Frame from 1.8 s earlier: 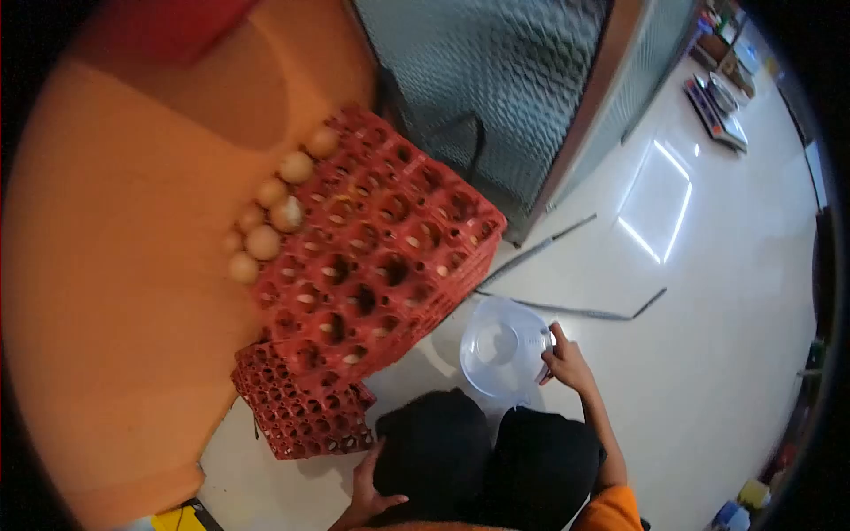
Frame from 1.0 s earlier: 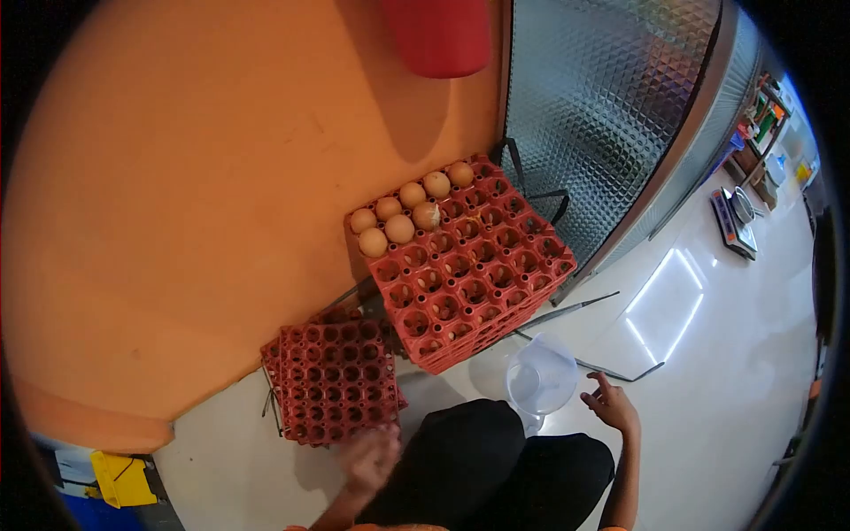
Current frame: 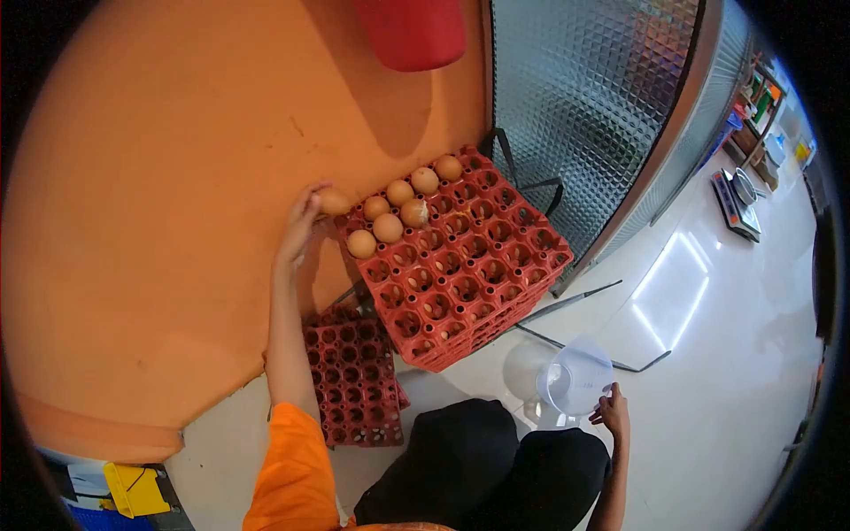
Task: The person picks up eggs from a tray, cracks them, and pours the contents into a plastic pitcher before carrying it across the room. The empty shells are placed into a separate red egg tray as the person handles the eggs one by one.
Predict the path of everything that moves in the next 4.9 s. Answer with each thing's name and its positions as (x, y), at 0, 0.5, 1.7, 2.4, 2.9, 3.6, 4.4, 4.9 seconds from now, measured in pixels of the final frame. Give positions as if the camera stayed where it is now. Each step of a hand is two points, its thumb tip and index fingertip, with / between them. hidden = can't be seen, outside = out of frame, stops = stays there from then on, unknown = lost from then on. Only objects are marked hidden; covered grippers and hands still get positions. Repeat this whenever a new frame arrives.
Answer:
brown egg: (332, 202) hidden (559, 368) (545, 368) (553, 372) (569, 373) stops
brown egg: (361, 243) (362, 244) (588, 376) (585, 382) (583, 387) (587, 387) hidden hidden
left hand: (320, 196)/(329, 185) (360, 252)/(356, 225) (586, 364)/(583, 358) (557, 346)/(557, 354) (567, 331)/(565, 358) (578, 381)/(579, 367) (565, 380)/(575, 356) (559, 379)/(574, 353)
right hand: (602, 399)/(606, 389) (597, 396)/(605, 381) (608, 370)/(598, 360) (581, 363)/(582, 361) (575, 377)/(580, 366) (580, 384)/(582, 376) (569, 383)/(581, 372) (578, 388)/(583, 367)

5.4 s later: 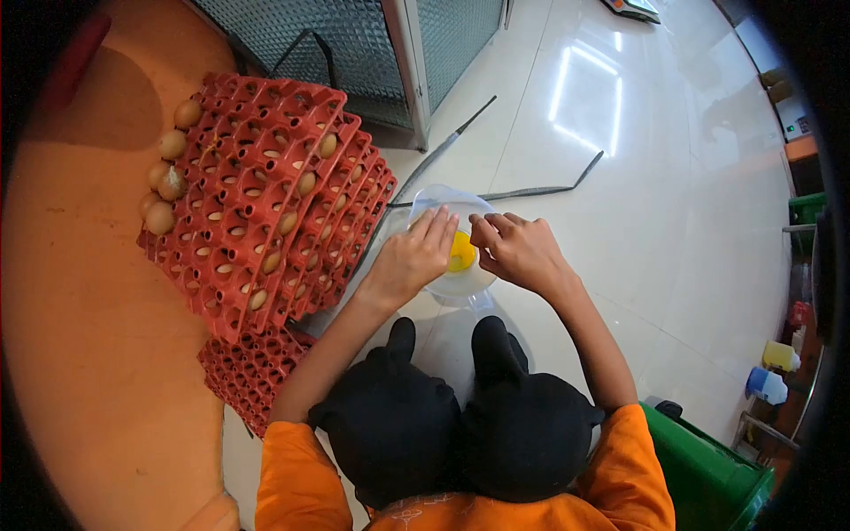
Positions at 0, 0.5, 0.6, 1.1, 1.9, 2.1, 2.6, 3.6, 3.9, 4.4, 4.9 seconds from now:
brown egg: hidden hidden hidden (450, 237) (203, 278) (204, 266) stops
brown egg: hidden hidden hidden (503, 254) (495, 249) (485, 254) (495, 258) (473, 228) (476, 225) (460, 238) (465, 240)
brown egg: (159, 218) (159, 218) (159, 218) (159, 218) (159, 218) (159, 218) (159, 218) (375, 234) (417, 220) (429, 233) (413, 249)
left hand: (432, 243)/(453, 213) (427, 252)/(448, 222) (423, 253)/(442, 223) (442, 262)/(436, 213) (235, 275)/(174, 276) (225, 267)/(180, 267) (148, 268)/(133, 260) (387, 233)/(378, 206) (440, 223)/(417, 200) (436, 229)/(426, 213) (430, 234)/(431, 227)
right hand: (484, 248)/(484, 230) (488, 244)/(484, 220) (487, 251)/(482, 220) (474, 260)/(477, 222) (506, 212)/(476, 226) (493, 216)/(467, 239) (499, 217)/(480, 239) (483, 196)/(476, 199) (476, 202)/(475, 204) (460, 219)/(460, 219) (479, 198)/(462, 223)

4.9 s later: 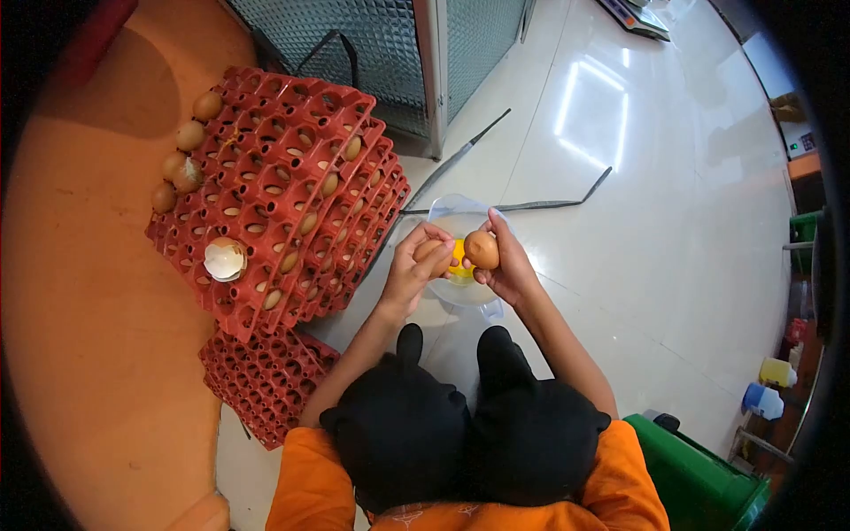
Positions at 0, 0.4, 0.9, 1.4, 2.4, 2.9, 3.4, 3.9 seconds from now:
brown egg: (481, 250) (475, 268) (465, 257) (463, 250) (468, 247) (473, 243) (479, 238) (451, 234)
brown egg: (430, 256) (440, 265) (428, 260) (436, 259) hidden hidden hidden (389, 257)
left hand: (449, 242)/(449, 235) (474, 281)/(473, 253) (460, 264)/(458, 246) (463, 264)/(456, 236) (446, 267)/(454, 239) (443, 256)/(456, 244) (444, 264)/(446, 231) (426, 267)/(423, 221)
right hand: (497, 209)/(478, 233) (494, 206)/(476, 252) (469, 267)/(472, 250) (472, 265)/(472, 238) (490, 258)/(476, 229) (495, 255)/(483, 226) (496, 251)/(498, 215) (446, 254)/(445, 212)

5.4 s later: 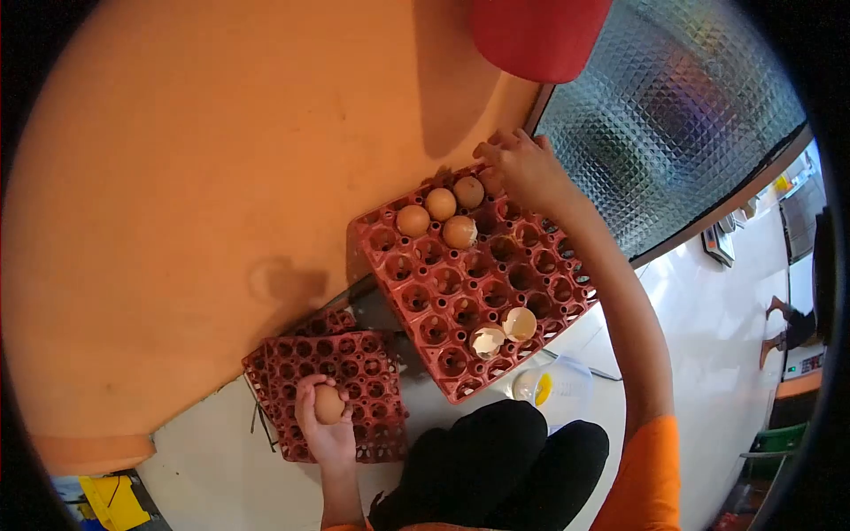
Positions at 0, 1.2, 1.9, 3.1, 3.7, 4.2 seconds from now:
brown egg: (328, 404) (331, 410) (549, 407) (577, 390) (574, 392) (585, 397)
brown egg: (494, 181) (539, 167) (617, 336) (598, 396) stops
left hand: (306, 391)/(316, 384) (310, 395)/(324, 388) (541, 374)/(559, 381) (587, 370)/(580, 389) (582, 373)/(581, 384) (591, 392)/(587, 388)
right hand: (500, 173)/(482, 154) (550, 169)/(537, 158) (650, 324)/(627, 330) (623, 384)/(611, 391) (613, 383)/(610, 384) (601, 396)/(594, 398)

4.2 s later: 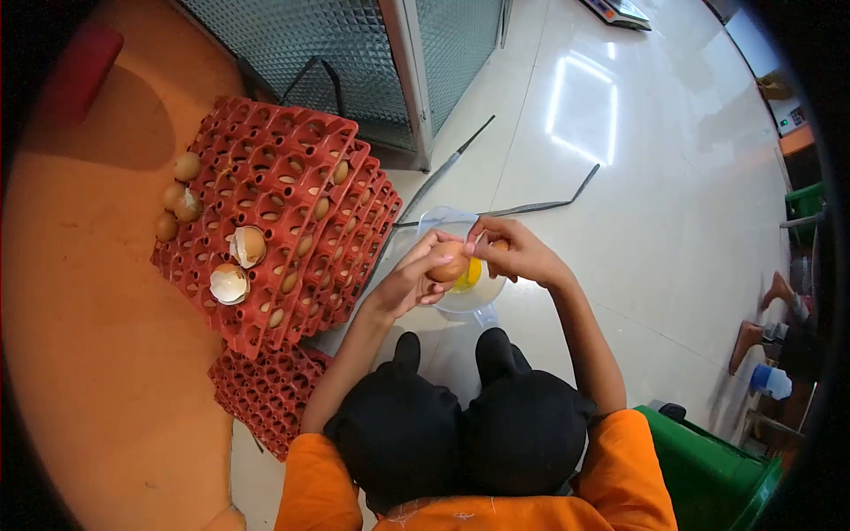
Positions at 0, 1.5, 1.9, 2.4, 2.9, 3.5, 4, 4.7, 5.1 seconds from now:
brown egg: (448, 262) (454, 254) (458, 250) (473, 249) (455, 241) (394, 250) (259, 201) stops
brown egg: (498, 248) hidden hidden hidden hidden (449, 274) (445, 231) (512, 236) (538, 240)
left hand: (448, 252)/(450, 247) (454, 265)/(447, 241) (445, 267)/(447, 236) (443, 263)/(461, 227) (438, 268)/(437, 217) (395, 289)/(355, 236) (275, 210)/(241, 187) (149, 222)/(137, 206) (177, 208)/(167, 181)
right hand: (466, 249)/(476, 252) (462, 271)/(472, 247) (473, 260)/(471, 235) (482, 259)/(482, 238) (484, 241)/(475, 227) (411, 240)/(392, 227) (458, 183)/(420, 215) (531, 204)/(488, 209) (568, 203)/(518, 211)

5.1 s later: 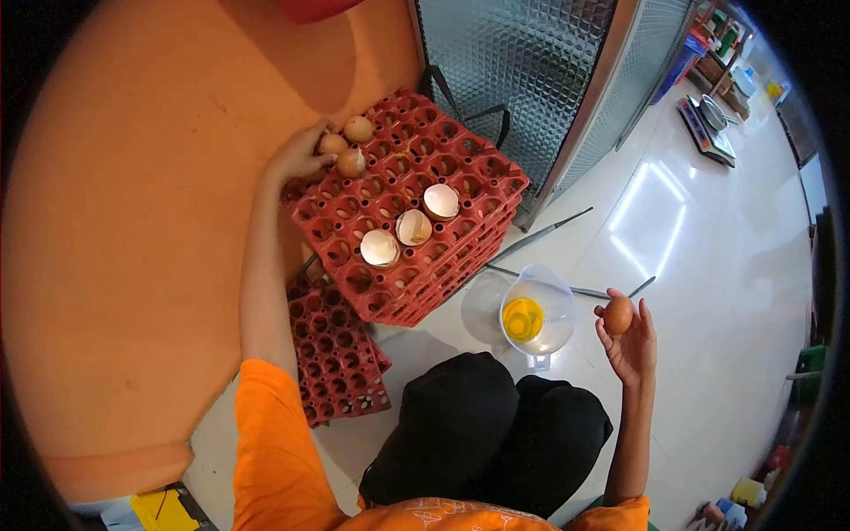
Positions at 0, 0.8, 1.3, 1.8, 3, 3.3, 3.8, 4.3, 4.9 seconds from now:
brown egg: (618, 315) (579, 287) (572, 298) (575, 316) hidden hidden hidden hidden hidden
brown egg: (332, 145) (551, 280) (538, 298) (545, 306) (550, 305) (551, 304) (555, 303) (574, 292) (570, 302)
left hand: (334, 159)/(334, 131) (553, 258)/(561, 257) (541, 278)/(549, 287) (549, 299)/(547, 295) (544, 312)/(550, 286) (542, 311)/(550, 285) (534, 309)/(548, 280) (548, 301)/(572, 279) (538, 313)/(564, 292)
right hand: (645, 297)/(612, 291) (579, 277)/(581, 273) (580, 282)/(574, 285) (555, 312)/(552, 301) (553, 315)/(561, 312) (551, 316)/(560, 311) (563, 317)/(566, 299) (585, 309)/(593, 285) (580, 319)/(585, 296)

